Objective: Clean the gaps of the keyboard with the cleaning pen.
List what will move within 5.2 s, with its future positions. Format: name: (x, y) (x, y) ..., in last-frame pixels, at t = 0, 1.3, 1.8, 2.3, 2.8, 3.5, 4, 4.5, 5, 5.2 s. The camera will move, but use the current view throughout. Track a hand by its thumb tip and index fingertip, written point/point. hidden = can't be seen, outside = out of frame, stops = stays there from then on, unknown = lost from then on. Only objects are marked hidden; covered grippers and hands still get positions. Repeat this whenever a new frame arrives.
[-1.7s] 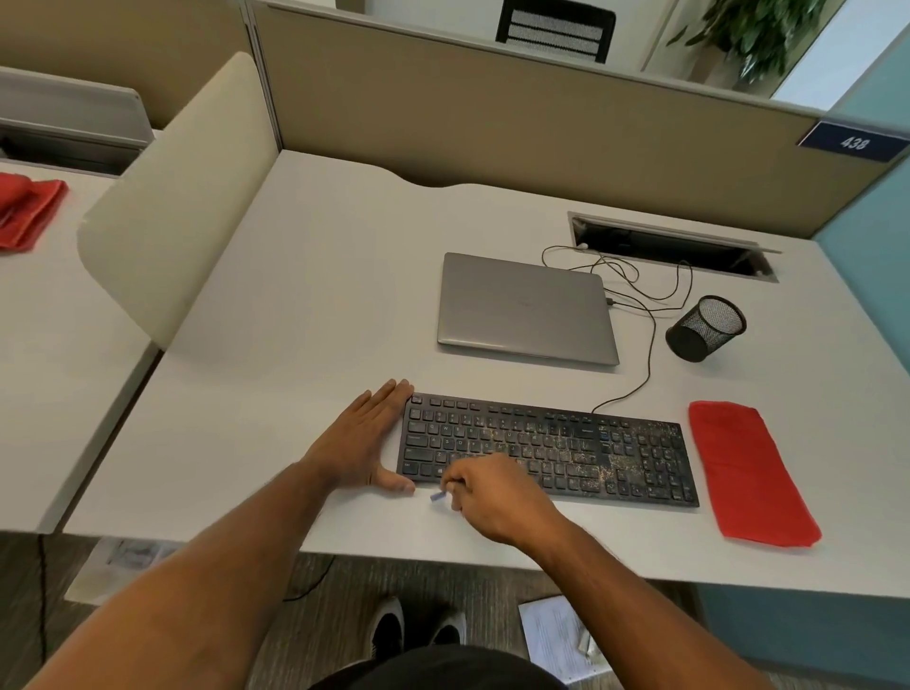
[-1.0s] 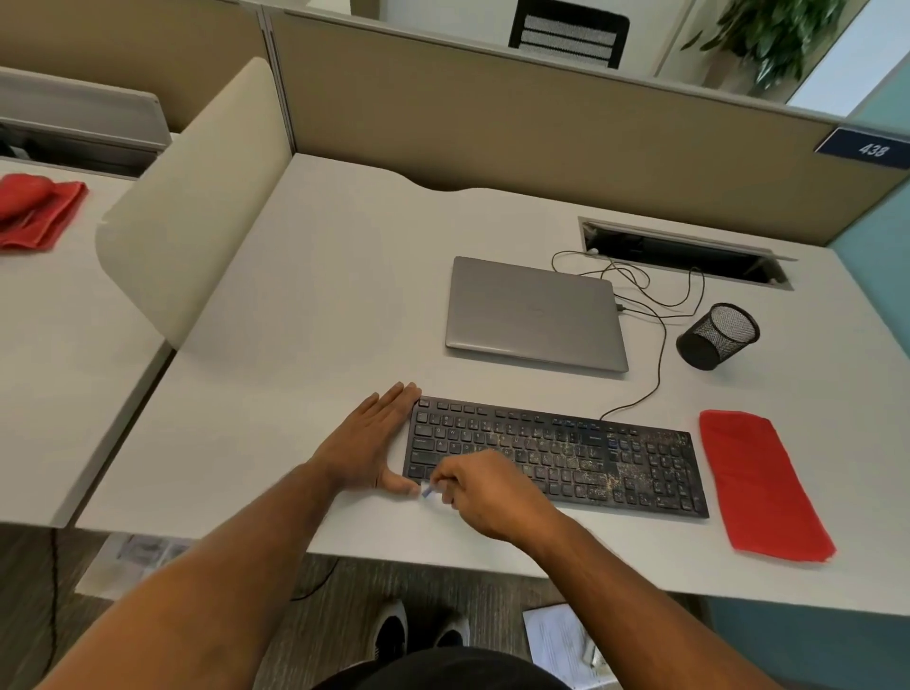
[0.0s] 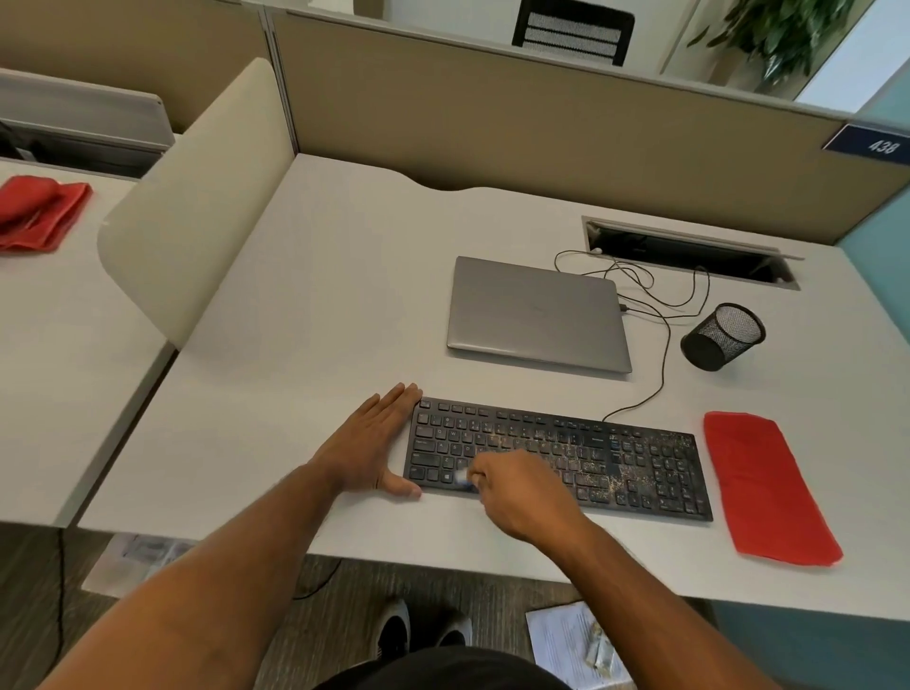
blue cleaning pen with brush tip: (469, 477) (500, 413) (493, 414) (479, 431) (492, 421) (508, 425) (503, 423) (501, 424) (517, 446) (520, 425)
right hand: (482, 474)/(471, 483) (510, 408)/(498, 410) (505, 410)/(492, 416) (487, 424)/(478, 429) (505, 414)/(498, 421) (518, 413)/(507, 419) (512, 421)/(500, 426) (512, 416)/(501, 421) (527, 432)/(515, 438) (532, 425)/(520, 429)

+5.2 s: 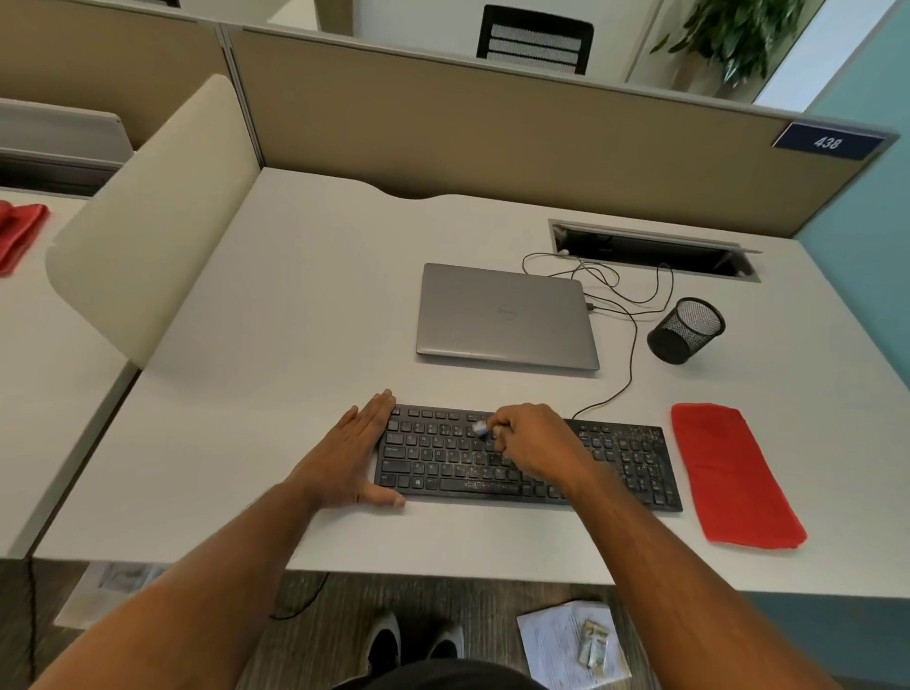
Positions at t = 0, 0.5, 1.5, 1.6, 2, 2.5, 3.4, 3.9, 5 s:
blue cleaning pen with brush tip: (488, 427) (495, 425) (490, 443) (490, 430) (489, 442) (478, 450) (467, 437) (461, 446) (494, 443)
right hand: (499, 426)/(488, 431) (506, 417)/(502, 428) (500, 434)/(486, 438) (503, 433)/(485, 434) (501, 438)/(493, 448) (493, 442)/(486, 454) (483, 435)/(471, 443) (467, 437)/(468, 447) (481, 443)/(476, 447)

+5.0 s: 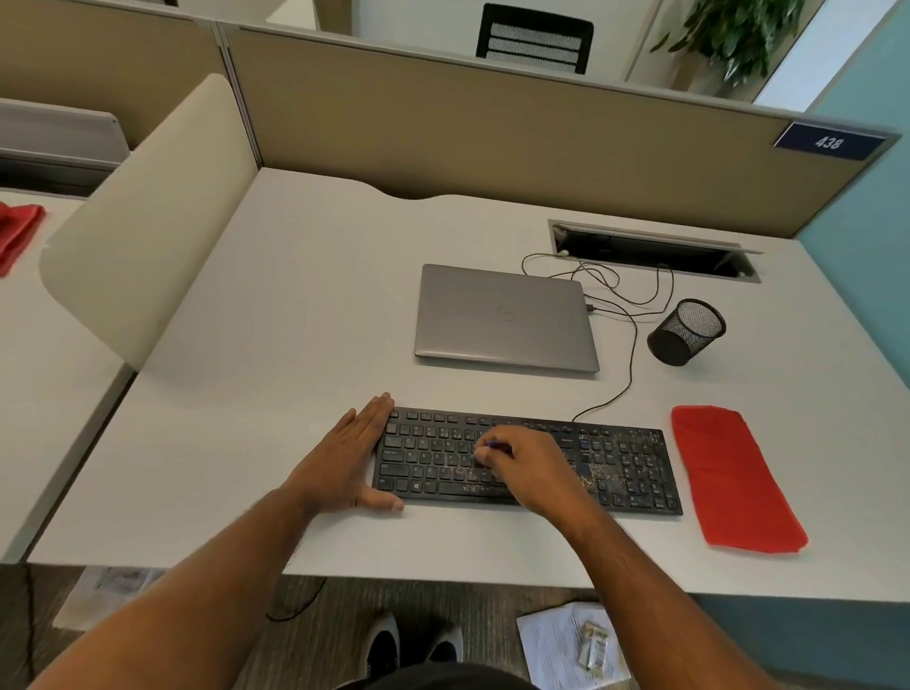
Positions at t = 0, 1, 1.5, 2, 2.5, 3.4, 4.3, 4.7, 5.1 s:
blue cleaning pen with brush tip: (493, 447) (484, 440) (481, 469) (471, 453) (454, 452) (454, 453) (450, 454) (489, 455) (458, 456)
right hand: (480, 447)/(475, 450) (492, 437)/(479, 441) (483, 462)/(478, 481) (474, 446)/(463, 455) (458, 453)/(446, 454) (460, 439)/(451, 452) (451, 448)/(447, 461) (490, 446)/(491, 456) (465, 438)/(456, 456)

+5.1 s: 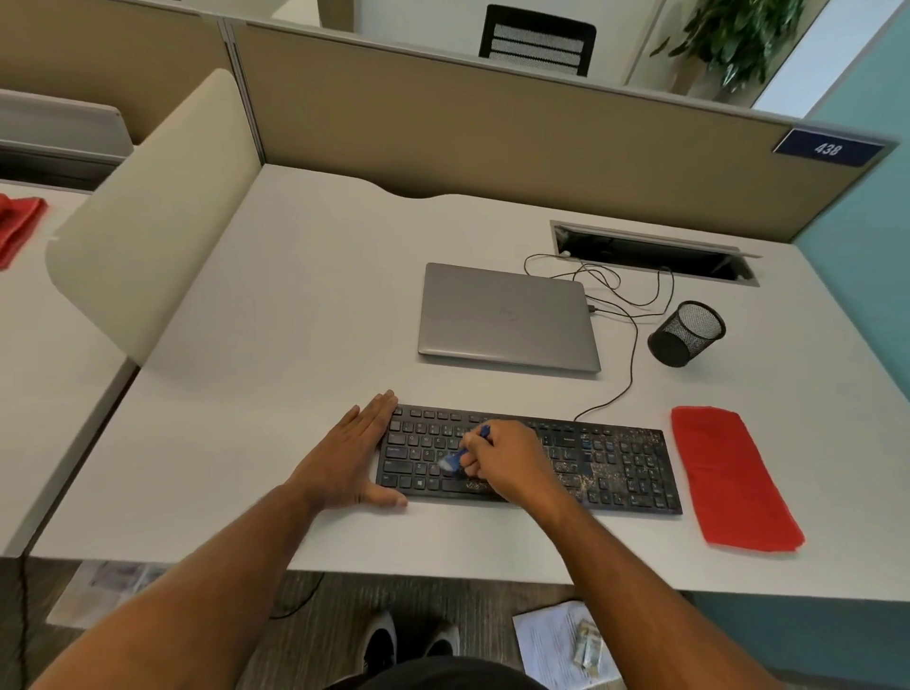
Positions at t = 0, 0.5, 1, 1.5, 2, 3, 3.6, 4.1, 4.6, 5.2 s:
blue cleaning pen with brush tip: (462, 454) (473, 460) (483, 459) (493, 444) (488, 451) (511, 454) (520, 427) (517, 424) (538, 442) (526, 440)
right hand: (469, 437)/(461, 454) (477, 451)/(468, 461) (488, 451)/(478, 462) (506, 435)/(493, 443) (496, 439)/(487, 457) (516, 447)/(509, 464) (528, 419)/(516, 428) (525, 413)/(516, 423) (538, 419)/(538, 429) (531, 429)/(527, 439)

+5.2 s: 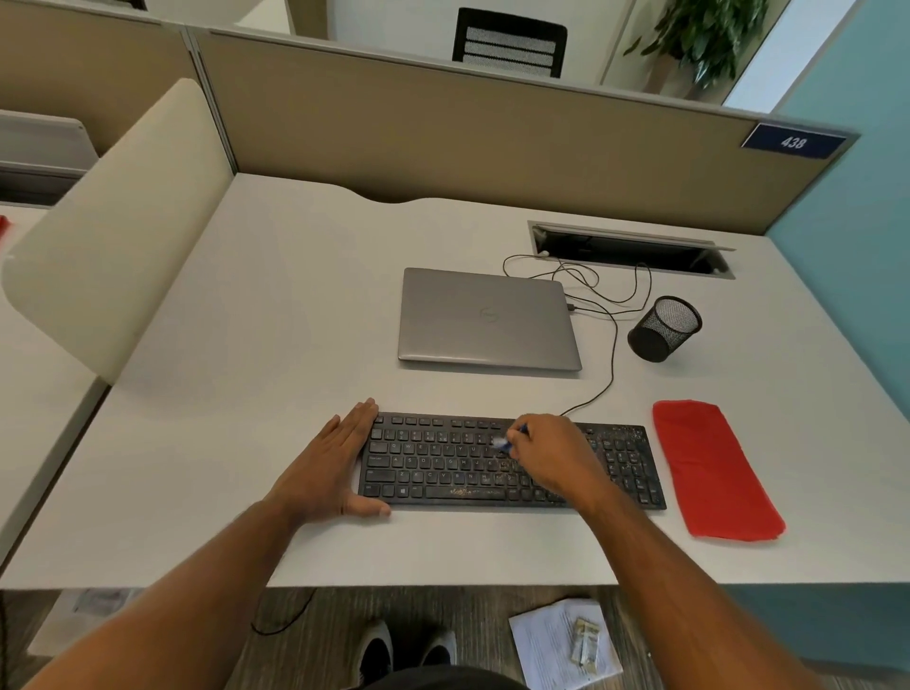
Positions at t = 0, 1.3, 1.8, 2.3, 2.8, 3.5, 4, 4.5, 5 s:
blue cleaning pen with brush tip: (508, 441) (503, 444) (506, 448) (517, 448) (495, 448) (498, 440) (492, 451) stops
right hand: (512, 430)/(509, 440) (512, 423)/(507, 441) (504, 433)/(507, 442) (517, 433)/(517, 441) (500, 438)/(500, 446) (517, 448)/(494, 444) (498, 442)/(487, 447) (499, 454)/(485, 460) (500, 451)/(488, 458)

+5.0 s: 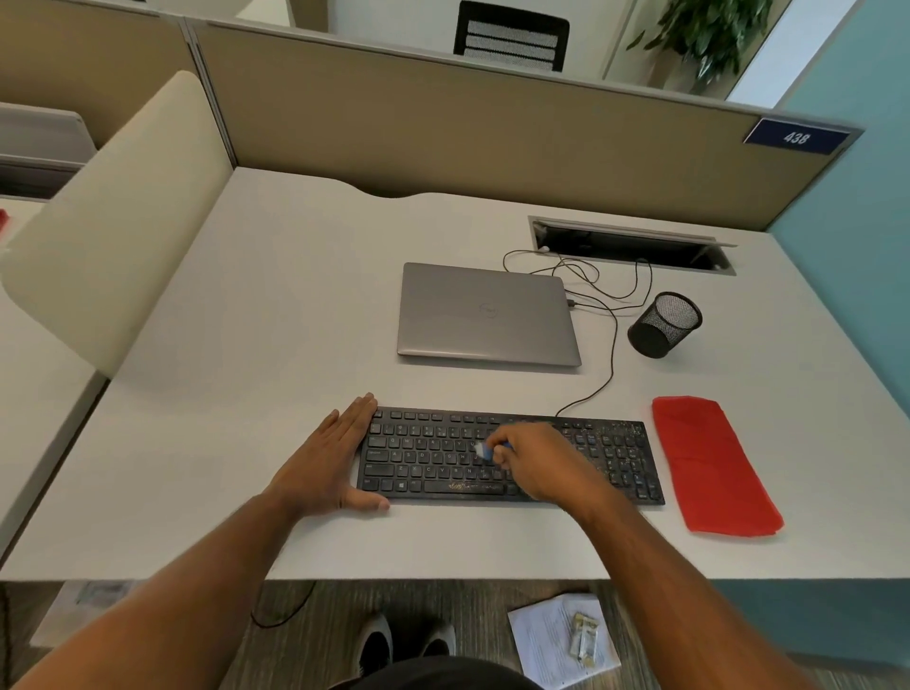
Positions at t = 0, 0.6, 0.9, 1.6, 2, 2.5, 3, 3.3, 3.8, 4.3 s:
blue cleaning pen with brush tip: (491, 450) (478, 444) (473, 438) (465, 438) (465, 449) (444, 457) (476, 453) (498, 449) (509, 463) (506, 451)
right hand: (498, 447)/(486, 453) (484, 440)/(474, 447) (483, 434)/(471, 442) (473, 436)/(460, 442) (472, 446)/(462, 453) (471, 462)/(440, 454) (493, 457)/(474, 458) (512, 449)/(496, 452) (515, 451)/(505, 462) (509, 444)/(501, 456)

